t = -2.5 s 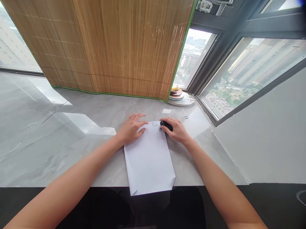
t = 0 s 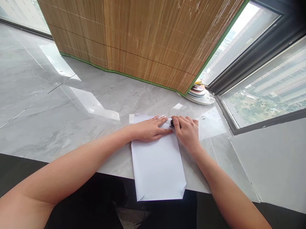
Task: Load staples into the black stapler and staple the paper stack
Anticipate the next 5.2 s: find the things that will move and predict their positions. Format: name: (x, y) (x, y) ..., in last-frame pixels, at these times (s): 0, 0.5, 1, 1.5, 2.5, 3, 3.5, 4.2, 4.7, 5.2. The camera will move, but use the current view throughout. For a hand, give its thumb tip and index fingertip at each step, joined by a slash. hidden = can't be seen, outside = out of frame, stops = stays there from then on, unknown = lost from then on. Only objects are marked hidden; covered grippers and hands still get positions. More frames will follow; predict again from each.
black stapler with orange button: (173, 123) (171, 122) (181, 120) (186, 121) (161, 127) (167, 125) (202, 137) (194, 135) (170, 123) (141, 114)
white paper stack: (157, 158) (157, 158) (156, 157) (155, 156) (157, 153) (159, 146) (192, 154) (184, 149) (160, 136) (134, 132)
left hand: (163, 135)/(173, 133) (163, 135)/(173, 133) (162, 135)/(172, 129) (161, 135)/(170, 127) (150, 98)/(147, 97) (140, 92)/(139, 97) unknown
right hand: (176, 118)/(171, 123) (171, 121)/(169, 120) (184, 114)/(177, 115) (185, 124)/(186, 120) (163, 131)/(163, 127) (170, 134)/(164, 125) (208, 132)/(201, 126) (198, 124)/(195, 119) (173, 113)/(168, 109) (141, 104)/(135, 99)

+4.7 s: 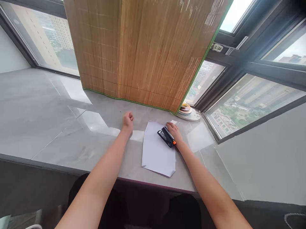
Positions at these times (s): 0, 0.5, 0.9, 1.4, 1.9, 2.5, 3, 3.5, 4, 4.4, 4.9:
black stapler with orange button: (167, 137) (143, 130) (143, 131) (167, 139) (174, 141) (174, 140) (171, 135) stops
white paper stack: (159, 149) (138, 146) (136, 145) (159, 153) (166, 155) (169, 155) (167, 148) stops
left hand: (131, 110)/(128, 118) (107, 105)/(112, 116) (111, 105)/(114, 116) (124, 108)/(122, 117) (157, 135)/(147, 132) (159, 138)/(158, 134) (156, 136)/(157, 130) (158, 140)/(157, 130) stops
right hand: (169, 129)/(164, 125) (143, 122)/(138, 119) (147, 124)/(144, 124) (168, 134)/(167, 135) (173, 133)/(173, 136) unknown

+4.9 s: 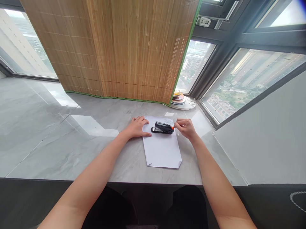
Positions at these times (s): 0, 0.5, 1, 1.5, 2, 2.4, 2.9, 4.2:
left hand: (151, 135)/(149, 125) (151, 135)/(148, 124) (151, 135)/(148, 125) (137, 108)/(147, 112) (144, 112)/(151, 123) (138, 113)/(140, 114) (148, 115)/(149, 113) (131, 113)/(132, 111)
right hand: (175, 124)/(178, 131) (175, 126)/(183, 130) (169, 122)/(174, 127) (163, 126)/(161, 122) (162, 127)/(155, 126) (162, 127)/(162, 122) (159, 127)/(157, 120) (188, 119)/(187, 120)

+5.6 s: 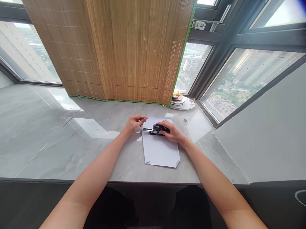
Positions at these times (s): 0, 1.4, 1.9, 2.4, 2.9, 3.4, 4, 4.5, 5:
black stapler with orange button: (160, 129) (160, 129) (161, 129) (164, 127) (163, 131) (166, 122) (178, 121) (171, 123) (166, 124)
white paper stack: (161, 142) (161, 142) (161, 142) (161, 142) (161, 142) (161, 142) (158, 142) (151, 146) (151, 148)
left hand: (147, 120)/(148, 119) (153, 132)/(151, 130) (153, 131)/(152, 129) (152, 129)/(151, 126) (154, 133)/(152, 130) (151, 124)/(151, 123) (143, 122)/(145, 119) (157, 135)/(161, 129) (159, 139)/(163, 132)
right hand: (159, 131)/(155, 125) (159, 131)/(156, 125) (160, 130)/(157, 125) (163, 128)/(161, 123) (163, 131)/(159, 125) (169, 122)/(166, 116) (178, 121)/(175, 116) (171, 124)/(167, 120) (166, 123)/(160, 118)

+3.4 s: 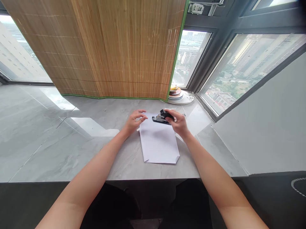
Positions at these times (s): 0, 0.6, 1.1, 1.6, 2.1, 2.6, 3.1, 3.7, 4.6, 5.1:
black stapler with orange button: (164, 117) (176, 116) (169, 118) (164, 119) (162, 119) (161, 119) (165, 118) (160, 119) (151, 131) (157, 131)
white paper stack: (159, 139) (155, 138) (149, 142) (149, 145) (149, 145) (149, 145) (149, 145) (149, 145) (149, 145) (157, 146)
left hand: (148, 120)/(148, 119) (139, 118)/(141, 116) (155, 131)/(158, 125) (157, 135)/(161, 127) (156, 135)/(161, 127) (156, 135)/(161, 127) (156, 134)/(160, 127) (140, 117)/(145, 116) (124, 115)/(126, 114) (125, 115)/(126, 114)
right hand: (166, 118)/(162, 112) (175, 116)/(172, 111) (168, 119)/(165, 115) (163, 118)/(157, 114) (162, 118)/(155, 115) (161, 120)/(154, 116) (166, 120)/(160, 113) (157, 120)/(160, 118) (168, 113)/(167, 117) (158, 136)/(156, 133)

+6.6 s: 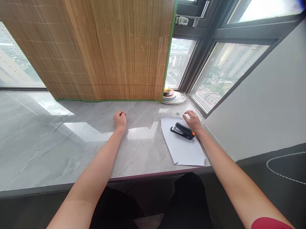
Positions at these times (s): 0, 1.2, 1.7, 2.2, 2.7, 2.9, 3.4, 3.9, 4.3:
black stapler with orange button: (183, 131) (117, 134) (113, 134) (113, 134) (113, 134) (113, 134) (135, 136) (151, 134) (150, 134)
white paper stack: (183, 142) (116, 148) (112, 147) (112, 147) (112, 147) (112, 147) (134, 148) (150, 146) (149, 147)
left hand: (124, 116)/(126, 116) (88, 129)/(80, 128) (86, 129)/(77, 129) (87, 129)/(78, 129) (82, 130)/(78, 129) (96, 134)/(96, 129) (128, 136)/(122, 129) (138, 129)/(134, 124) (131, 129)/(133, 123)
right hand: (184, 115)/(183, 115) (118, 119)/(118, 118) (132, 118)/(133, 123) (184, 113)/(190, 119) (178, 116)/(182, 121) (177, 116)/(182, 121) (176, 117)/(181, 122) (175, 117)/(182, 122) (160, 129)/(158, 127)

